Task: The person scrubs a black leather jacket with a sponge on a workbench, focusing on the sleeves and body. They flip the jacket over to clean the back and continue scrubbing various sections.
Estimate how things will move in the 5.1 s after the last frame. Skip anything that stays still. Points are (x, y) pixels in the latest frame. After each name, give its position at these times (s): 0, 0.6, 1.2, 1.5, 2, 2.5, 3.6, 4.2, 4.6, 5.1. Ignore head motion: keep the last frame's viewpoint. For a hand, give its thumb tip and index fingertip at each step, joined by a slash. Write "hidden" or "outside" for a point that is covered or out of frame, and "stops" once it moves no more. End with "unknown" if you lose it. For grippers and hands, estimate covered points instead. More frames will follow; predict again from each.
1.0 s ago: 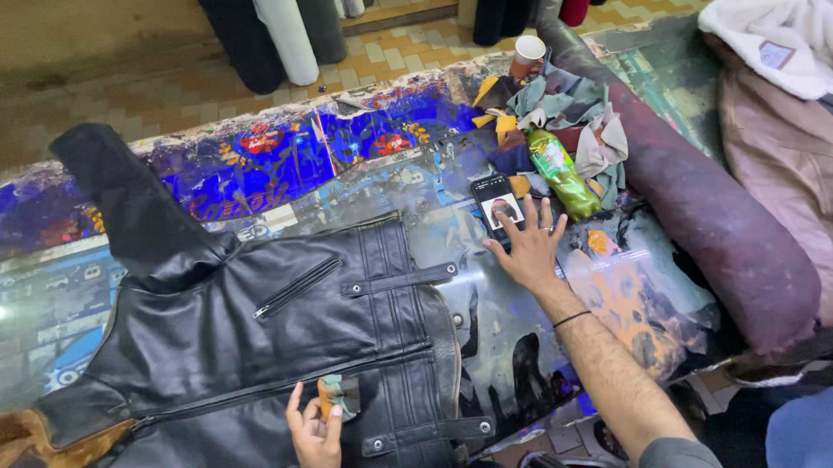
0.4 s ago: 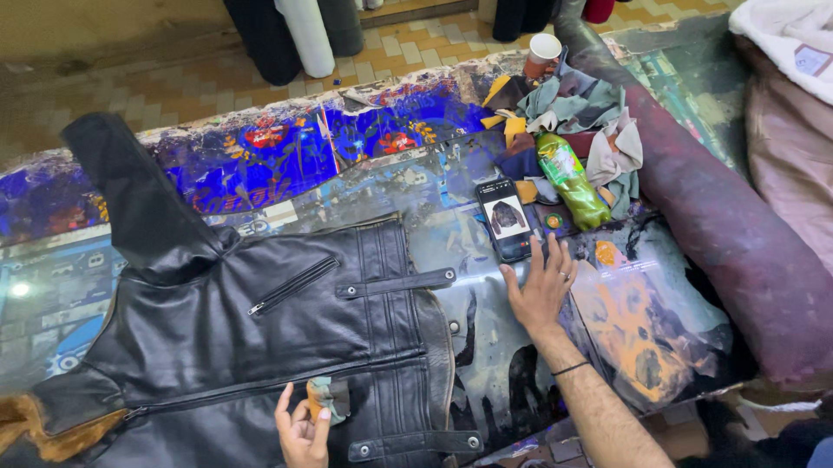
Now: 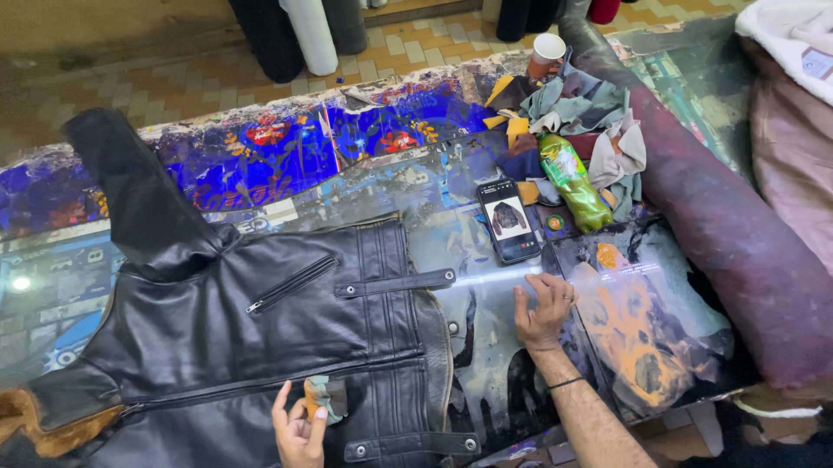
orange sponge with grey-green backing: (324, 399) (432, 428) (472, 431) (474, 430) (468, 428) (496, 399) (598, 255) (613, 291) (616, 262) (607, 299)
left hand: (324, 412)/(288, 385) (419, 445)/(367, 392) (459, 437)/(439, 418) (459, 441)/(441, 417) (460, 448)/(452, 439) (491, 422)/(473, 416) (468, 357)/(448, 316) (468, 354)/(448, 313) (467, 353)/(448, 312) (475, 357)/(454, 318)
right hand: (518, 288)/(528, 276) (444, 446)/(437, 391) (471, 450)/(484, 427) (481, 457)/(486, 429) (485, 440)/(484, 419) (519, 400)/(498, 384) (604, 256)/(605, 246) (622, 279)/(609, 274) (617, 268)/(614, 257) (619, 303)/(617, 286)

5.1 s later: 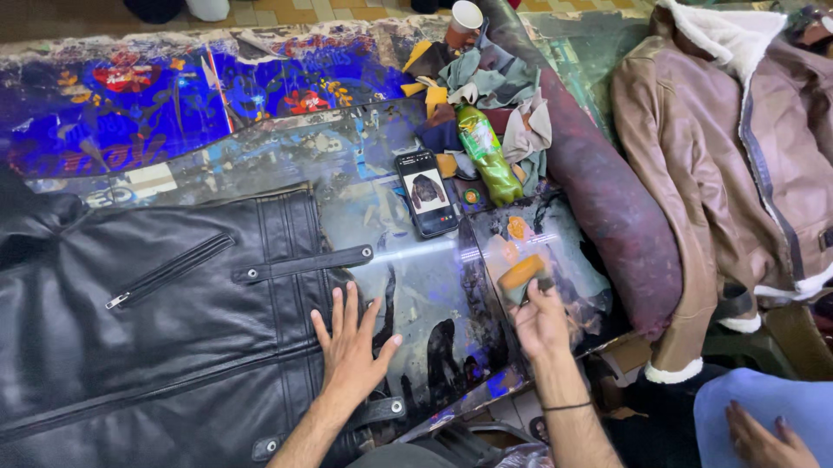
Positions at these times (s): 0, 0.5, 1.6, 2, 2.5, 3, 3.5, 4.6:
orange sponge with grey-green backing: (525, 277) (458, 322) (432, 339) (424, 337) (422, 331) (438, 331) (529, 276) (517, 278)
left hand: (401, 338)/(381, 297) (450, 338)/(425, 303) (419, 356)/(394, 324) (402, 348)/(375, 320) (399, 345)/(370, 312) (427, 354)/(386, 306) (383, 320)/(381, 288) (370, 308)/(360, 279)
right hand: (534, 280)/(534, 265) (470, 335)/(481, 319) (448, 356)/(455, 356) (440, 359)/(453, 351) (445, 345)/(450, 334) (459, 345)/(456, 322) (529, 276)/(529, 267) (529, 284)/(521, 274)

